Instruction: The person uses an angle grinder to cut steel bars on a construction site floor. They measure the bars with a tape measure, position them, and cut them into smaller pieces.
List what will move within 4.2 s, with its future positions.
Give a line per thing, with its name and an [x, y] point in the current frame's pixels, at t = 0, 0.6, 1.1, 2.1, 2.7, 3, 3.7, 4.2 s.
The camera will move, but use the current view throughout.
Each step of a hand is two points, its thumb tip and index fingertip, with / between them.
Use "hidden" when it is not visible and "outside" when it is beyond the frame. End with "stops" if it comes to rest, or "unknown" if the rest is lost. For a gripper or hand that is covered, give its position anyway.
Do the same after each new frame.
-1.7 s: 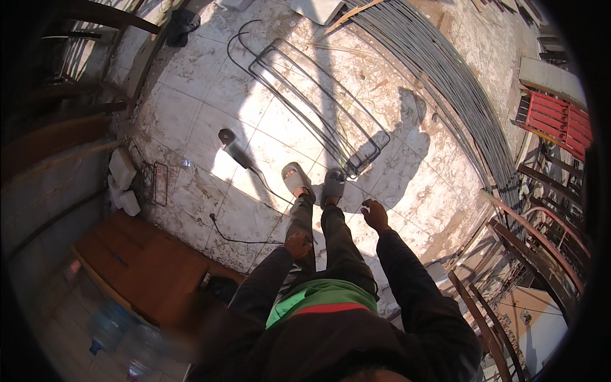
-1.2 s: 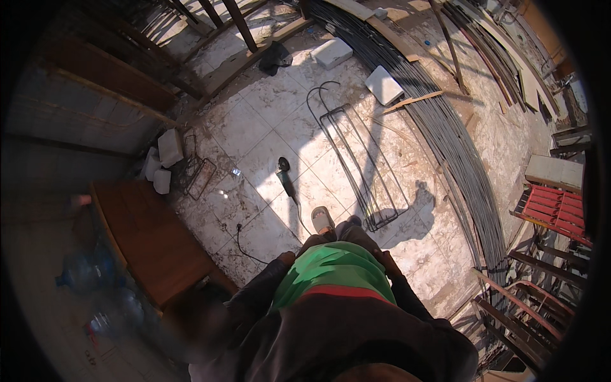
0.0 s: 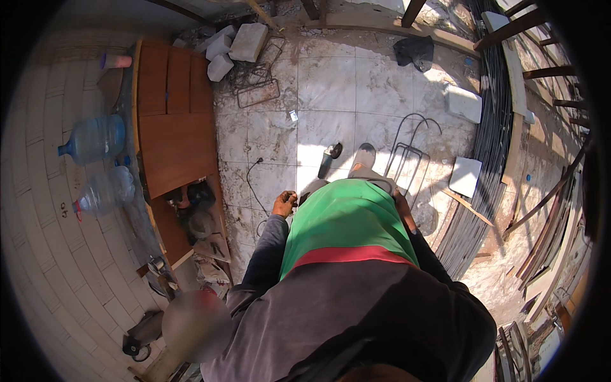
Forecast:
left hand: [295, 195]/[296, 194] [283, 157]/[281, 155] [222, 144]/[225, 146] [262, 122]/[266, 122] [267, 81]/[275, 83] [287, 62]/[291, 62] [271, 91]/[272, 91] [240, 162]/[240, 152]
right hand: [387, 195]/[386, 189] [359, 164]/[360, 158] [310, 102]/[307, 96] [128, 82]/[122, 86] [196, 85]/[194, 89] [213, 92]/[211, 89] [218, 160]/[215, 156] [226, 217]/[224, 213]

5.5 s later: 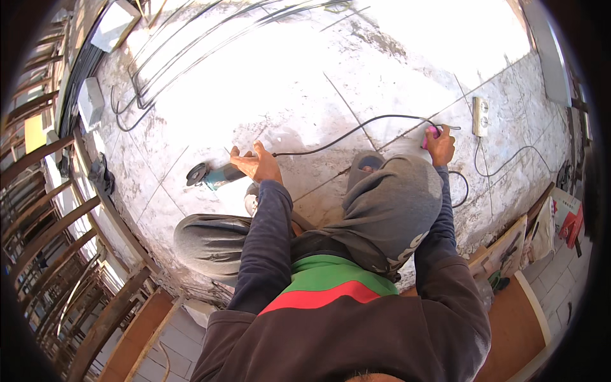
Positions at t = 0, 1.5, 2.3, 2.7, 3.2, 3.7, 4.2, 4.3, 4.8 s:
teal angle grinder: [218, 176] [268, 63] [275, 78] [255, 80] [225, 121] [242, 117] [248, 116] [250, 116] [258, 121]
pink and teal tape measure: [432, 136] hidden hidden hidden [388, 162] [439, 147] [487, 133] [492, 122] [414, 110]
white power strip: [480, 117] [480, 117] [480, 117] [480, 117] [480, 117] [480, 117] [480, 117] [476, 114] [431, 108]
left hand: [254, 144]/[237, 149] [330, 114]/[275, 98] [348, 132]/[321, 114] [290, 125]/[265, 118] [254, 143]/[246, 149] [269, 140]/[249, 146] [269, 142]/[240, 147] [268, 141]/[236, 146] [334, 134]/[327, 118]
right hand: [428, 132]/[444, 130] [277, 100]/[278, 77] [268, 82]/[283, 75] [385, 81]/[380, 70] [399, 242]/[401, 247] [396, 165]/[408, 161] [488, 133]/[490, 130] [494, 121]/[494, 120] [412, 113]/[416, 100]

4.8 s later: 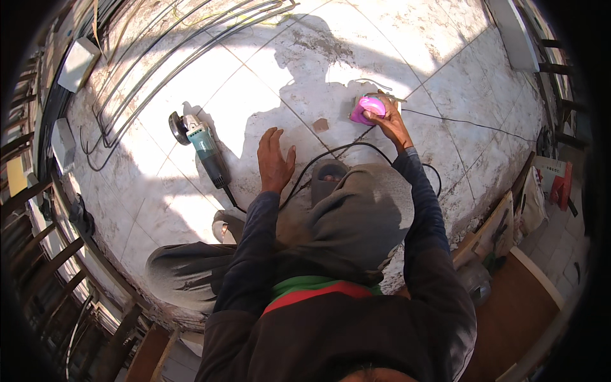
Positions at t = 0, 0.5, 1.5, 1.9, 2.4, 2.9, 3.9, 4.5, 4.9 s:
pink and teal tape measure: [369, 110] [313, 130] [280, 135] stops
white power strip: [390, 105] [373, 102] [373, 102] [373, 102] [373, 102] [373, 102] [373, 102] [367, 105] [372, 108]
black power cord with plug: [368, 145] [368, 145] [396, 180] [397, 171] [380, 174] [372, 165] [334, 145] [327, 141] [330, 142]
left hand: [288, 147]/[277, 132] [274, 150]/[265, 138] [339, 166]/[343, 148] [339, 150]/[340, 135] [287, 107]/[275, 117] [311, 138]/[303, 139] [338, 185]/[342, 180] [340, 184]/[342, 180] [342, 178]/[341, 175]
right hand: [367, 113]/[371, 99] [311, 134]/[321, 119] [377, 205]/[381, 206] [354, 161]/[355, 155] [410, 196]/[409, 201] [471, 193]/[468, 194] [380, 106]/[382, 103] [376, 107]/[376, 105] [381, 108]/[379, 106]

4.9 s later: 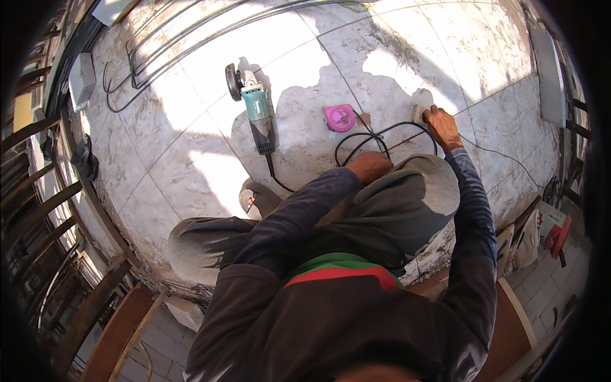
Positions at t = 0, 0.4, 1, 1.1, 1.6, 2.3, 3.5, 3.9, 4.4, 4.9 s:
teal angle grinder: [256, 107] [254, 100] [268, 99] [270, 95] [279, 93] [274, 93] [262, 87] stops
pink and teal tape measure: [340, 117] [340, 117] [340, 117] [340, 117] [340, 117] [340, 117] [423, 50] [542, 117] [528, 282] [323, 378]
black power cord with plug: [376, 137] [371, 138] [370, 140] [373, 138] [369, 147] [374, 134] [356, 150] stops
hooked steel bar: [210, 38] [210, 38] [210, 38] [210, 38] [210, 38] [210, 38] [210, 38] [210, 38] [210, 38] [197, 63]
left hand: [386, 174]/[384, 170] [265, 114]/[249, 116] [290, 108]/[269, 116] [293, 107]/[271, 113] [290, 114]/[272, 111] [293, 113]/[268, 110] [342, 163]/[329, 111] [178, 116]/[179, 109] [156, 97]/[150, 86] [152, 91]/[153, 85]
right hand: [432, 119]/[430, 117] [426, 118]/[435, 119] [429, 115]/[439, 121] [429, 116]/[439, 121] [431, 115]/[436, 120] [427, 112]/[433, 114] [431, 49]/[420, 31] [558, 117]/[544, 96] [536, 303]/[544, 278] outside

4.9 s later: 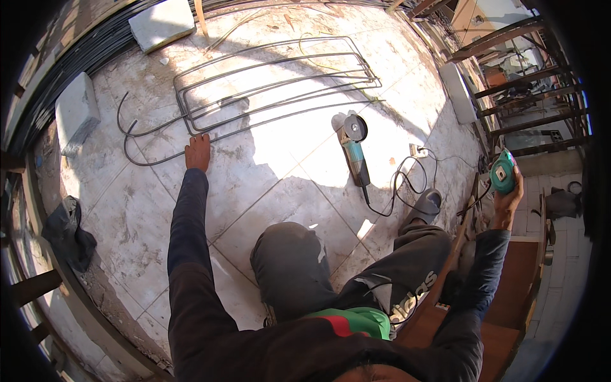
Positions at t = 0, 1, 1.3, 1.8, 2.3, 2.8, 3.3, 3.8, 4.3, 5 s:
pink and teal tape measure: [503, 173] [376, 107] [324, 218] [296, 152] [287, 157] [288, 157] [290, 160] [287, 151] [277, 145] [269, 141]
hooked steel bar: [250, 127] [191, 157] [228, 179] [245, 182] stops
left hand: [203, 146]/[205, 140] [164, 191]/[157, 190] [185, 219]/[180, 212] [249, 149]/[238, 138] [228, 170]/[220, 162] [228, 174]/[218, 166] [228, 176]/[219, 167] [264, 158]/[255, 159] [298, 163]/[273, 148] [279, 165]/[269, 149]
right hand: [519, 173]/[509, 160] [406, 102]/[347, 69] [343, 224]/[296, 206] [298, 135]/[275, 141] [281, 139]/[268, 146] [280, 142]/[269, 147] [285, 150]/[270, 145] [283, 136]/[281, 132] [275, 129]/[273, 123] [275, 124]/[267, 127]

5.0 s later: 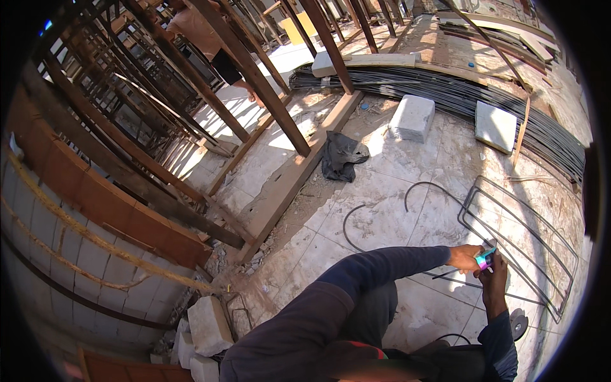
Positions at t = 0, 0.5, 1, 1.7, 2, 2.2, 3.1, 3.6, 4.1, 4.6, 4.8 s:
pink and teal tape measure: [485, 260] [483, 256] [483, 256] [485, 257] [479, 256] [475, 257] [468, 248] [476, 255] [473, 250] [474, 264] [473, 271]
left hand: [475, 275]/[481, 264] [481, 275]/[480, 257] [480, 275]/[479, 258] [480, 279]/[478, 258] [481, 278]/[481, 258] [474, 273]/[477, 258] [474, 258]/[480, 239] [480, 272]/[492, 244] [477, 269]/[489, 243] [486, 257]/[490, 250] [483, 260]/[489, 257]
right hand: [496, 253]/[492, 253] [497, 251]/[488, 253] [497, 251]/[487, 255] [496, 252]/[488, 257] [493, 252]/[490, 256] [485, 250]/[480, 256] [478, 243]/[477, 253] [488, 245]/[485, 254] [495, 230]/[502, 232] [516, 242]/[522, 249] [513, 243]/[519, 249]

